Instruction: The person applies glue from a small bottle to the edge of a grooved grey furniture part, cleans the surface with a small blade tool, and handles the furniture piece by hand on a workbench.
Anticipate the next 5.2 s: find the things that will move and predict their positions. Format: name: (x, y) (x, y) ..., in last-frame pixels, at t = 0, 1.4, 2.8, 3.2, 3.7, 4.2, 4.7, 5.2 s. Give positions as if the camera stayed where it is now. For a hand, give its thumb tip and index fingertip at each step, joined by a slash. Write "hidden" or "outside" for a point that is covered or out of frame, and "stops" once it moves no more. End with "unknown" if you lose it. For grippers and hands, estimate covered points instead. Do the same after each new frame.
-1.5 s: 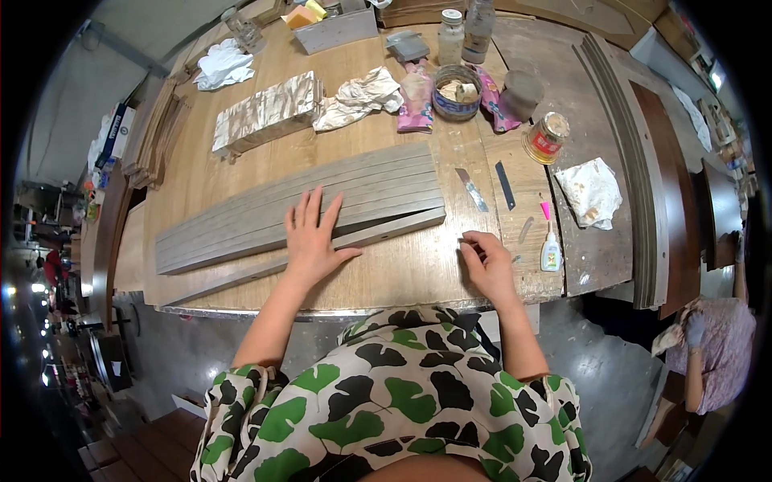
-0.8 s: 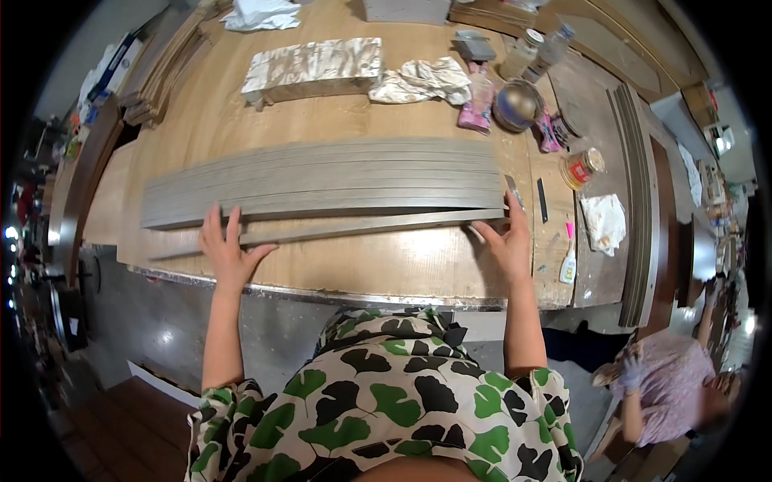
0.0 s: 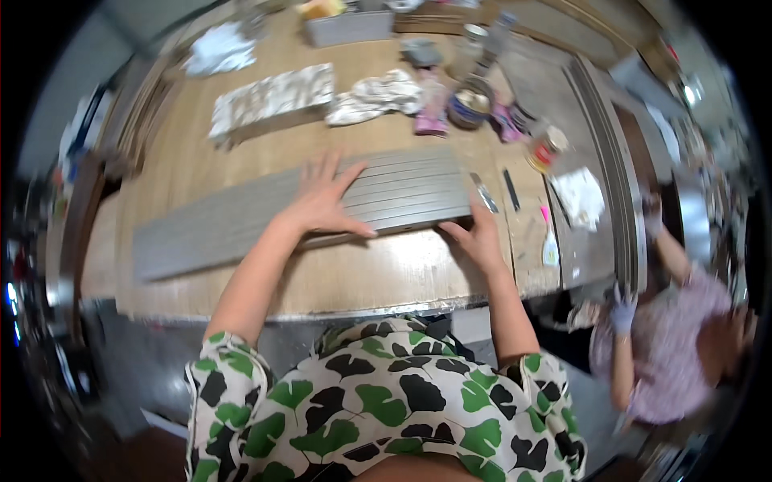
bundle of grey wooden strips: (308, 223) (358, 211) (362, 208) (253, 231) (238, 238) (220, 234) (230, 239) (297, 222)
bundle of grey wooden strips: (296, 189) (328, 178) (347, 173) (252, 198) (244, 200) (225, 199) (239, 203) (295, 188)
left hand: (365, 236)/(361, 162) (362, 242)/(368, 169) (353, 250)/(363, 173) (376, 241)/(377, 169) (154, 249)/(143, 255) (148, 253)/(149, 255) (169, 225)/(152, 214) (313, 249)/(321, 182)
right hand: (443, 227)/(462, 191) (451, 180)/(444, 179) (459, 236)/(474, 210) (397, 233)/(408, 170) (419, 232)/(415, 163) (430, 229)/(424, 154) (428, 235)/(428, 165) (401, 239)/(405, 173)

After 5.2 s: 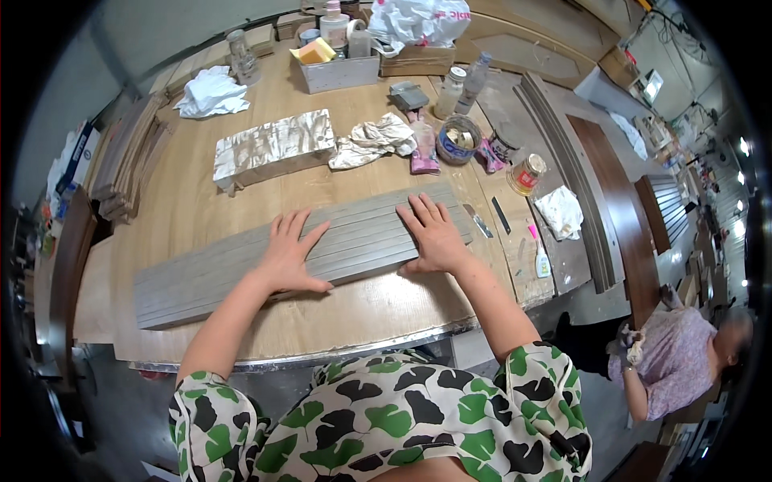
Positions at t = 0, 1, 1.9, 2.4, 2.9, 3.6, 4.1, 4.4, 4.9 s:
bundle of grey wooden strips: (311, 261) (337, 245) (349, 244) (336, 236) (333, 242) (274, 274) (243, 274) (241, 283) (245, 284)
bundle of grey wooden strips: (304, 230) (339, 213) (345, 215) (336, 210) (330, 214) (269, 241) (227, 248) (230, 251) (234, 252)
small dark blade: (501, 214) (501, 214) (482, 255) (481, 310) (475, 341) (200, 217) (204, 217) (193, 230) (198, 228)
left hand: (325, 288)/(326, 223) (319, 290)/(316, 224) (307, 274)/(305, 213) (300, 266)/(300, 209) (313, 268)/(308, 210) (139, 276)/(138, 261) (137, 285)/(150, 272) (124, 294)/(154, 272) (124, 310)/(149, 282)
right hand: (405, 268)/(402, 207) (465, 187)/(466, 181) (467, 262)/(469, 265) (463, 317)/(458, 316) (462, 338)/(455, 341) (211, 225)/(224, 226) (222, 239)/(227, 241) (211, 234)/(218, 234) (214, 233)/(223, 232)

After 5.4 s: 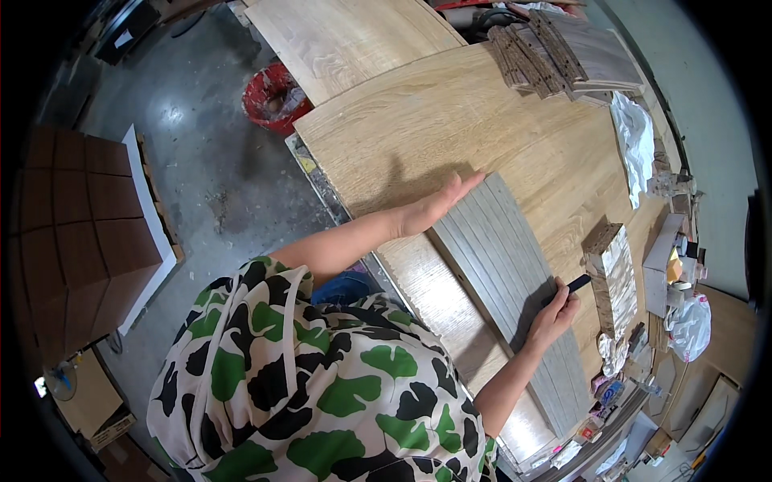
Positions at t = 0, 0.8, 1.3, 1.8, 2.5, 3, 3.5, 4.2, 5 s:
bundle of grey wooden strips: (507, 307) (503, 309) (518, 319) (518, 341) (522, 342) (525, 347) (531, 351) (506, 307) (519, 323)
bundle of grey wooden strips: (534, 287) (532, 287) (547, 295) (543, 324) (547, 326) (551, 332) (555, 334) (535, 286) (545, 302)
small dark blade: (578, 284) (576, 284) (589, 315) (571, 436) (547, 430) (550, 435) (588, 409) (602, 410) (533, 224)
right hand: (566, 288)/(560, 284) (566, 289)/(559, 285) (587, 316)/(583, 301) (573, 437)/(572, 429) (552, 432)/(554, 424) (552, 438)/(554, 431) (585, 411)/(582, 404) (596, 410)/(598, 406) (525, 234)/(522, 234)

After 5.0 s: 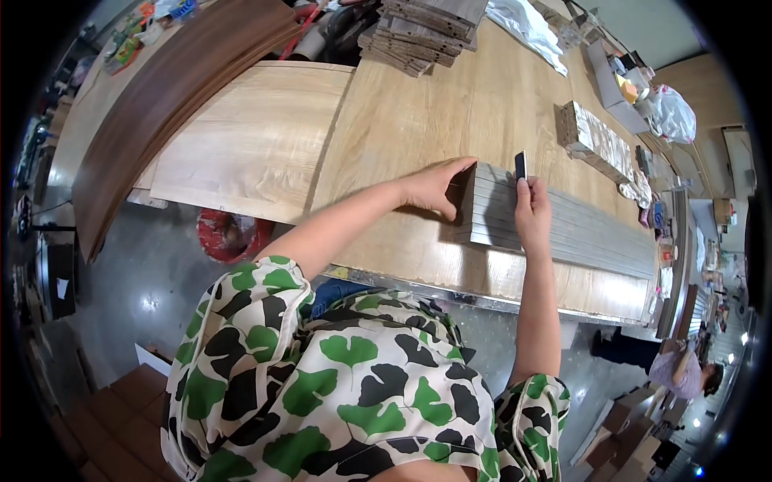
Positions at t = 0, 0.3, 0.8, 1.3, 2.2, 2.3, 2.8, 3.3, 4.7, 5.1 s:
small dark blade: (521, 169) (514, 161) (505, 163) (503, 163) (507, 163) (496, 162) (546, 185) (512, 195) (467, 162) (479, 160)
left hand: (452, 207)/(477, 157) (467, 174)/(483, 156) (465, 173)/(481, 168) (467, 175)/(481, 170) (467, 213)/(482, 159) (456, 249)/(480, 157) (485, 214)/(487, 160) (504, 230)/(503, 221) (451, 172)/(444, 169) (455, 167)/(457, 161)
right hand: (522, 181)/(519, 181) (517, 175)/(518, 174) (510, 178)/(510, 171) (509, 179)/(510, 175) (512, 179)/(513, 176) (507, 179)/(509, 176) (545, 195)/(545, 194) (508, 209)/(505, 204) (522, 183)/(522, 175) (521, 182)/(522, 174)

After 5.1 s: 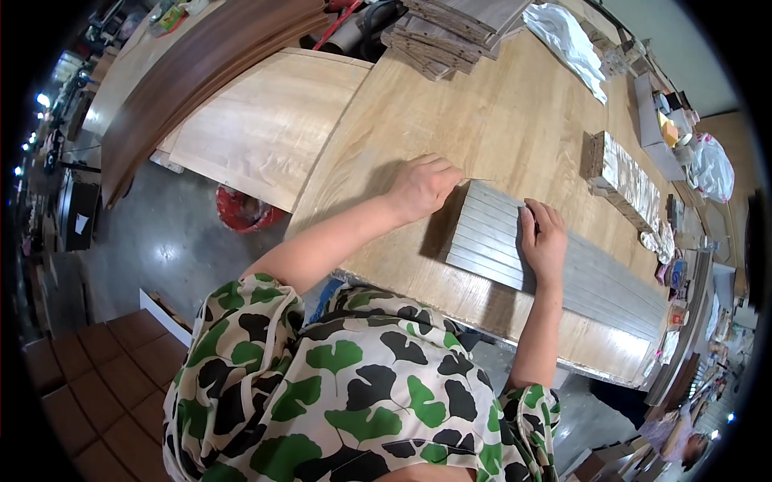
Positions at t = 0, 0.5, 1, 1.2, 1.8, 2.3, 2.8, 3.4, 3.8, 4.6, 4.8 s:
bundle of grey wooden strips: (568, 290) (566, 288) (566, 293) (571, 291) (584, 296) (601, 292) (607, 290) (602, 292) (626, 311) (612, 314) (612, 320)
bundle of grey wooden strips: (581, 258) (579, 256) (581, 264) (584, 263) (597, 269) (612, 269) (608, 255) (583, 245) (592, 255) (568, 243) (568, 243)
small dark blade: (476, 180) (477, 200) (447, 188) (465, 193) (532, 354) (549, 429) (606, 395) (648, 358) stops
left hand: (454, 183)/(458, 177) (440, 205)/(458, 198) (434, 198)/(436, 188) (452, 201)/(451, 192) (487, 344)/(494, 336) (577, 308)/(620, 264) (570, 300)/(609, 268) (567, 303)/(608, 266) (574, 321)/(610, 270) (575, 321)/(599, 285) (567, 324)/(598, 294)
right hand: (526, 211)/(529, 202) (524, 211)/(528, 202) (529, 210)/(530, 203) (529, 209)/(531, 200) (507, 337)/(505, 323) (543, 408)/(538, 401) (604, 380)/(596, 379) (651, 327)/(663, 320) (645, 330)/(660, 313) (623, 337)/(646, 316) (627, 338)/(649, 320)

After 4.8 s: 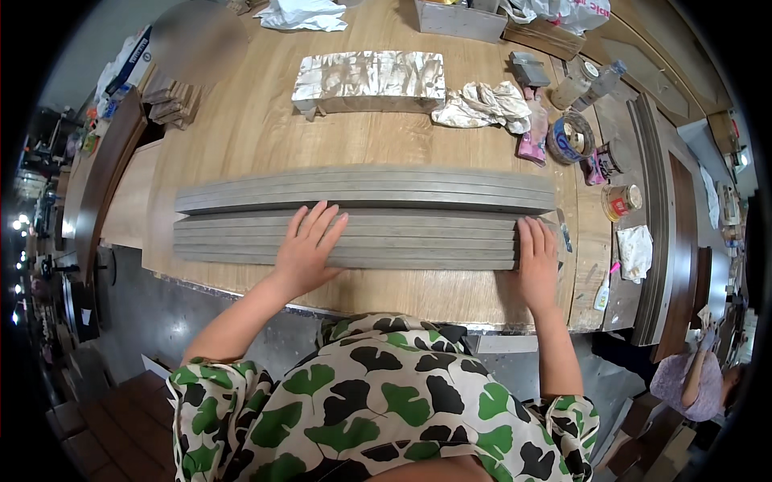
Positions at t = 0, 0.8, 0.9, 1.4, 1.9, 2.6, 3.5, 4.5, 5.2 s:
bundle of grey wooden strips: (358, 241) (355, 296) (352, 299) (343, 293) (349, 276) (378, 272) (401, 266) (381, 269) (409, 286)
left hand: (340, 268)/(345, 217) (271, 300)/(303, 278) (271, 299)/(301, 280) (299, 311)/(312, 298) (285, 292)/(298, 248) (316, 289)/(324, 236) (402, 297)/(412, 243) (364, 292)/(371, 234) (348, 302)/(349, 265)
right hand: (509, 261)/(522, 220) (526, 313)/(506, 278) (517, 312)/(498, 290) (519, 299)/(500, 290) (511, 271)/(497, 269) (562, 250)/(557, 248) (549, 285)/(556, 282) (555, 270)/(545, 272) (524, 267)/(506, 280)

